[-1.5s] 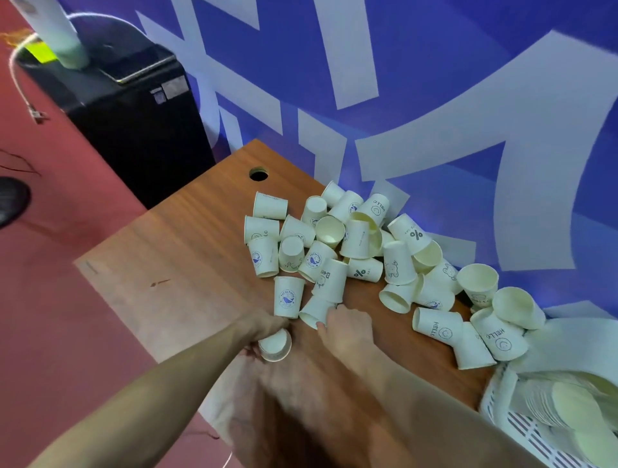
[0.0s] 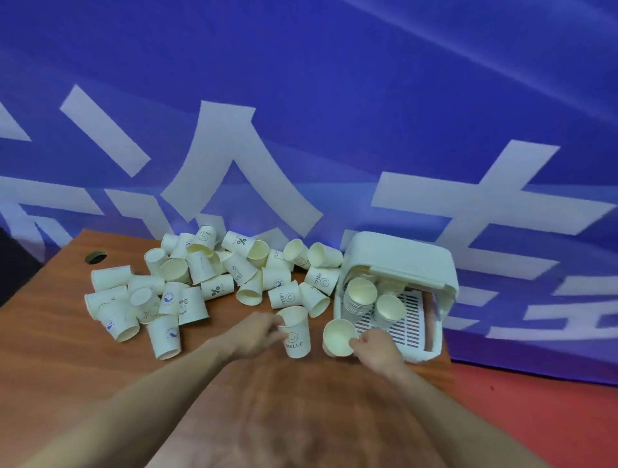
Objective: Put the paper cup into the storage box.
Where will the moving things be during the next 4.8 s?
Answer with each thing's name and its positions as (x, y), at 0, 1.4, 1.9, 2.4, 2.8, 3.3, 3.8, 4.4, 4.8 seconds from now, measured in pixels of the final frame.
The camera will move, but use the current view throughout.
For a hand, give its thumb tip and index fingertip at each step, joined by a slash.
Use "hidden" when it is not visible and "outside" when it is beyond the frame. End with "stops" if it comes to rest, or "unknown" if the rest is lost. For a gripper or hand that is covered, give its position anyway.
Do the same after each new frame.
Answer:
white paper cup with HELLO smiley: (295, 331) (395, 307) (391, 303) hidden hidden hidden hidden hidden hidden
white paper cup: (339, 338) (441, 319) (418, 306) (396, 305) (390, 303) (393, 299) stops
left hand: (286, 334)/(277, 340) (385, 322)/(383, 318) (383, 325)/(379, 317) (339, 330)/(336, 324) (317, 327)/(309, 324) (303, 318)/(294, 316) (281, 257)/(272, 262) (287, 260)/(292, 266) (294, 261)/(293, 262)
right hand: (355, 345)/(368, 352) (452, 331)/(464, 345) (432, 314)/(444, 327) (414, 307)/(415, 320) (404, 300)/(409, 313) (382, 315)/(392, 328) (320, 257)/(326, 262) (326, 249)/(329, 252) (331, 245)/(332, 245)

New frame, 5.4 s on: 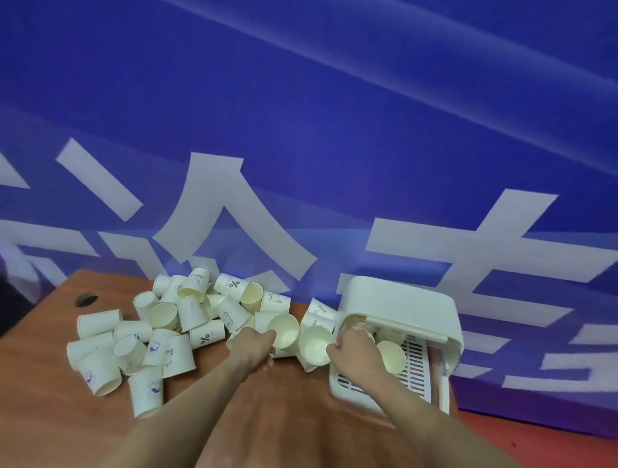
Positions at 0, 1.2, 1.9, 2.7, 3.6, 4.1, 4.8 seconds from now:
white paper cup: (283, 331) (405, 352) (399, 355) (391, 356) hidden hidden hidden
white paper cup: (316, 345) (442, 393) (429, 390) (411, 366) (390, 356) stops
left hand: (271, 340)/(273, 356) (388, 357)/(393, 374) (383, 359)/(378, 375) (365, 355)/(359, 377) (324, 352)/(319, 370) (283, 336)/(278, 342) (286, 340)/(292, 329)
right hand: (336, 348)/(347, 356) (470, 410)/(483, 422) (453, 404)/(469, 416) (435, 369)/(448, 387) (408, 353)/(412, 368) (355, 371)/(366, 377) (307, 343)/(313, 345)

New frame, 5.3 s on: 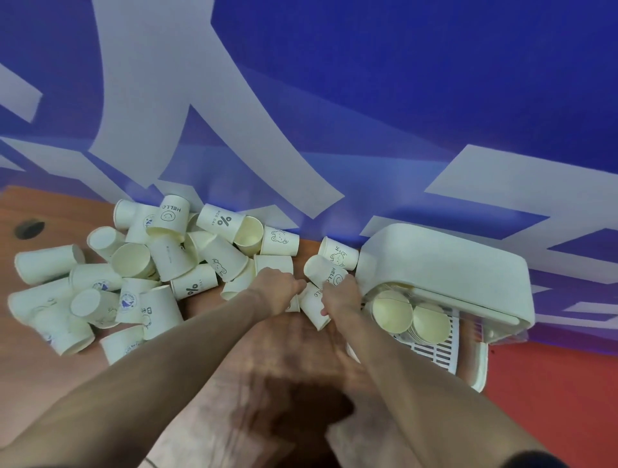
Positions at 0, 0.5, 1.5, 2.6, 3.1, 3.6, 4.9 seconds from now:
white paper cup with HELLO smiley: (293, 303) (288, 304) (285, 377) (477, 357) (452, 342) (465, 347) hidden
white paper cup with HELLO smiley: (324, 272) (311, 273) (352, 361) (541, 395) (516, 378) (532, 375) (446, 339)
left hand: (286, 295)/(294, 285) (282, 296)/(288, 287) (291, 344)/(280, 333) (451, 360)/(431, 358) (422, 347)/(418, 347) (446, 351)/(434, 327) (346, 342)/(328, 326)
right hand: (327, 286)/(334, 283) (320, 278)/(324, 289) (362, 357)/(383, 377) (537, 397)/(549, 412) (506, 382)/(529, 407) (515, 381)/(529, 410) (460, 365)/(445, 357)

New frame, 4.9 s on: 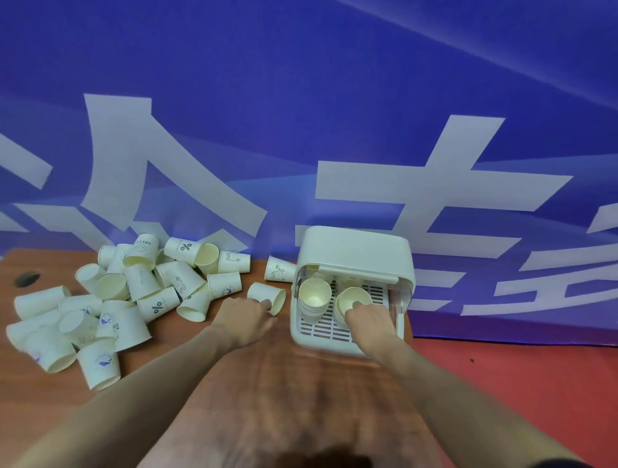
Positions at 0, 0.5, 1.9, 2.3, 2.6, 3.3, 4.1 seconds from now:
white paper cup: (267, 297) (267, 297) (264, 281) (259, 281) (264, 281) (237, 307) (337, 307)
white paper cup with animal drawing: (280, 270) (280, 270) (280, 270) (269, 262) (264, 259) (270, 278) (394, 333)
left hand: (276, 315)/(265, 309) (273, 315)/(264, 307) (267, 299)/(281, 286) (243, 315)/(251, 308) (248, 290)/(256, 290) (231, 315)/(230, 314) (339, 334)/(325, 337)
right hand: (366, 321)/(357, 320) (348, 312)/(352, 312) (272, 262)/(263, 255) (274, 261)/(268, 261) (276, 258)/(270, 256) (276, 286)/(280, 286) (392, 342)/(396, 342)

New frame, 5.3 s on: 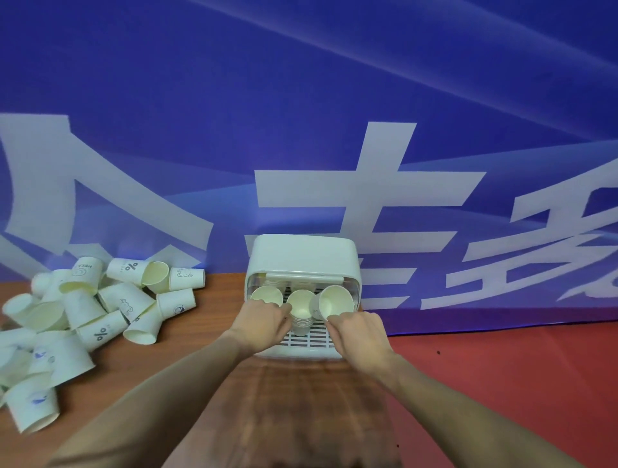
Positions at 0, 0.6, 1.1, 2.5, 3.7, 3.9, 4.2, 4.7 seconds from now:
white paper cup with animal drawing: (334, 302) (304, 303) stops
white paper cup with dark print: (70, 356) (70, 356) (70, 356) (70, 356) (77, 362) (100, 341) (170, 332) (272, 316)
white paper cup: (144, 326) (144, 326) (144, 326) (144, 326) (143, 337) (158, 333) (216, 336) (325, 333)
left hand: (290, 314)/(282, 313) (233, 330)/(229, 310) (228, 329)/(219, 318) (42, 375)/(26, 376) (58, 353)/(49, 364) (78, 335)/(68, 346) (150, 327)/(137, 340) (253, 316)/(241, 334)
right hand: (338, 342)/(346, 346) (321, 322)/(316, 324) (303, 321)/(311, 319) (130, 322)/(147, 322) (151, 321)/(158, 324) (168, 324)/(176, 327) (230, 330)/(240, 332) (346, 335)/(352, 338)

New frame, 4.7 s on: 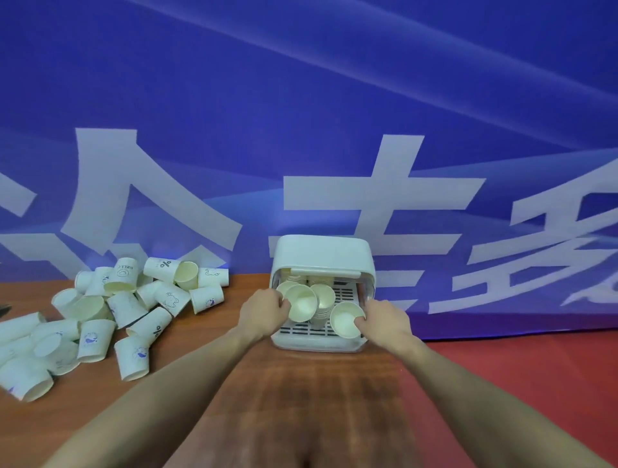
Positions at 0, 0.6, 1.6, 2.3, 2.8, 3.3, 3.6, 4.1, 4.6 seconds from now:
white paper cup with dark print: (300, 303) (321, 295) (324, 292) hidden hidden hidden hidden hidden hidden
white paper cup: (347, 319) (364, 314) (363, 301) (327, 301) (323, 302) (321, 296) stops
left hand: (284, 302)/(274, 317) (305, 291)/(299, 306) (312, 291)/(300, 303) (273, 296)/(258, 309) (267, 300)/(254, 313) (247, 301)/(234, 310) (191, 309)/(178, 318) (72, 359)/(61, 373) (77, 356)/(70, 366)
right hand: (366, 319)/(372, 323) (381, 312)/(387, 316) (379, 302)/(389, 311) (345, 298)/(351, 308) (341, 298)/(342, 304) (334, 291)/(344, 307) (279, 302)/(293, 312) (181, 304)/(196, 308) (182, 298)/(195, 301)

